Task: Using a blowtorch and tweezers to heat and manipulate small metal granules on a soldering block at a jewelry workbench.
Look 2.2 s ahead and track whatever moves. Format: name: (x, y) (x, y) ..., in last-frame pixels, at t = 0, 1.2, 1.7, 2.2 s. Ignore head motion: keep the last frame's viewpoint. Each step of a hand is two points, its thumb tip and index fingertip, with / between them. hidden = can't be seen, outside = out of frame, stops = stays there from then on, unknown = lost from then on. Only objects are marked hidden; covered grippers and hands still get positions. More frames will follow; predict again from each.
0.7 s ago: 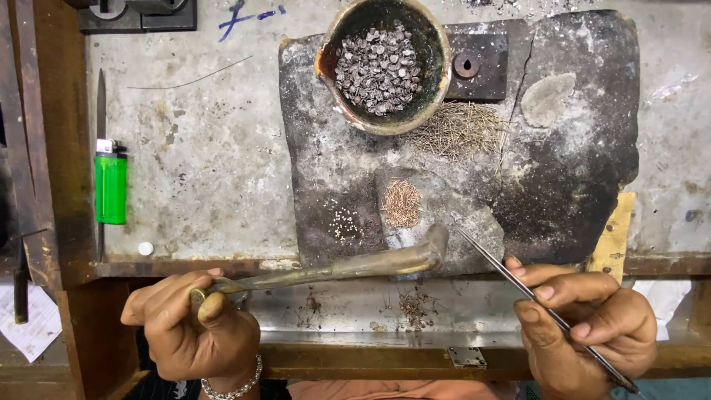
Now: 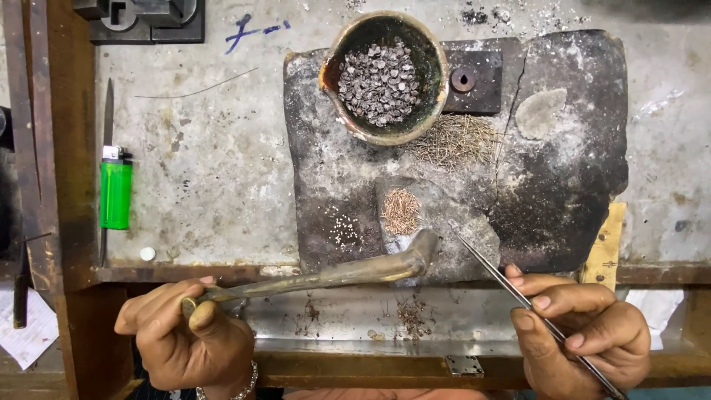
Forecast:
metal tweezers: (541, 318) (544, 320) (570, 323) (608, 238)
right hand: (527, 321)/(571, 343) (527, 325)/(585, 354) (554, 311)/(613, 335) (592, 230)/(645, 235)

